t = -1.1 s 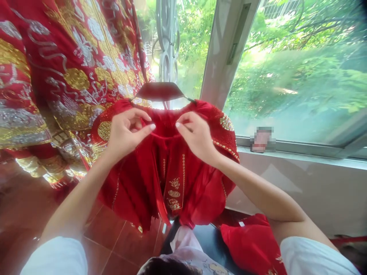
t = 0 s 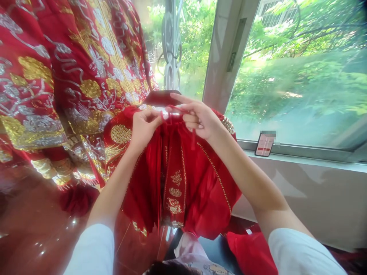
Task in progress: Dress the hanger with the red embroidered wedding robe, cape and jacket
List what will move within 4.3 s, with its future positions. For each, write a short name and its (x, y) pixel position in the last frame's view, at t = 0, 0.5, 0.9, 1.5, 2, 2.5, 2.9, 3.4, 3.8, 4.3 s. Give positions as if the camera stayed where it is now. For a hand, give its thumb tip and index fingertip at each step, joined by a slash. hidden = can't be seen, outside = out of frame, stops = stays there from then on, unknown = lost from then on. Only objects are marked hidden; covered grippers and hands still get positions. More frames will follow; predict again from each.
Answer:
red pleated drawstring robe with gold trim: (172, 167) (171, 167) (172, 166) (171, 167) (171, 167) (173, 169) (173, 166) (176, 164) (184, 164) (178, 159)
left hand: (169, 114)/(164, 118) (170, 120)/(161, 129) (169, 124)/(166, 125) (158, 129)/(155, 132) (158, 125)/(155, 127) (162, 122)/(153, 131) (151, 125)/(147, 129) (133, 120)/(131, 120) (134, 123)/(136, 125) (131, 104)/(130, 119)
right hand: (179, 106)/(172, 91) (174, 126)/(162, 103) (176, 118)/(171, 92) (181, 125)/(179, 94) (185, 121)/(177, 102) (184, 125)/(181, 116) (198, 120)/(195, 113) (225, 108)/(216, 113) (225, 105)/(215, 103) (213, 99)/(213, 105)

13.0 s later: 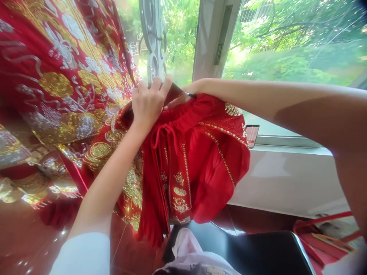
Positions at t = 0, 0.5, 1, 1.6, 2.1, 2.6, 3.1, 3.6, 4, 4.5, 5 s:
red jacket with gold phoenix embroidery: hidden hidden (105, 145) (105, 147) (107, 154) (111, 149) (125, 142) (158, 135) (162, 155) (168, 159) (165, 159)
left hand: (169, 100)/(169, 75) (172, 112)/(175, 67) (167, 96)/(171, 77) (187, 86)/(184, 74) (178, 84)/(182, 83) (181, 77)/(184, 80) (206, 77)/(216, 64) (203, 108)/(209, 99) (175, 136)/(176, 135) (131, 91)/(119, 105) unknown

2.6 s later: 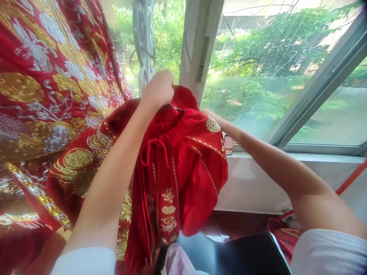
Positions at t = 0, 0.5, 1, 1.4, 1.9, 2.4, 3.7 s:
red jacket with gold phoenix embroidery: (92, 164) (109, 155) (147, 147) (151, 168) (158, 174) (155, 173) (162, 175)
left hand: (170, 92)/(173, 94) (194, 94)/(202, 83) (191, 121)/(195, 113) (166, 150)/(166, 148) (119, 102)/(105, 116) unknown

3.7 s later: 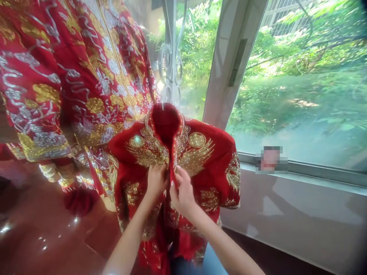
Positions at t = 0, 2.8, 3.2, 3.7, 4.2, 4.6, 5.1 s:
red jacket with gold phoenix embroidery: (172, 172) (170, 153) (171, 154) (170, 155) (170, 153) stops
left hand: (166, 171)/(167, 174) (170, 231)/(170, 232) (172, 229)/(172, 230) (173, 228)/(170, 226) (173, 229)/(167, 220) (171, 228)/(166, 221) (169, 231)/(166, 229)
right hand: (172, 181)/(177, 163) (177, 237)/(180, 226) (177, 233)/(180, 224) (177, 230)/(181, 222) (176, 225)/(178, 221) (177, 228)/(180, 222) (169, 231)/(172, 239)

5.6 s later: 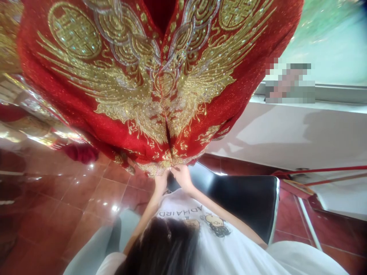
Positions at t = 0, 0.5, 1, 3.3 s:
red jacket with gold phoenix embroidery: (165, 88) (164, 90) (159, 95) (157, 89)
right hand: (170, 168)/(173, 174) (167, 164)/(170, 167) (166, 133)/(167, 132) (181, 39)/(178, 93)

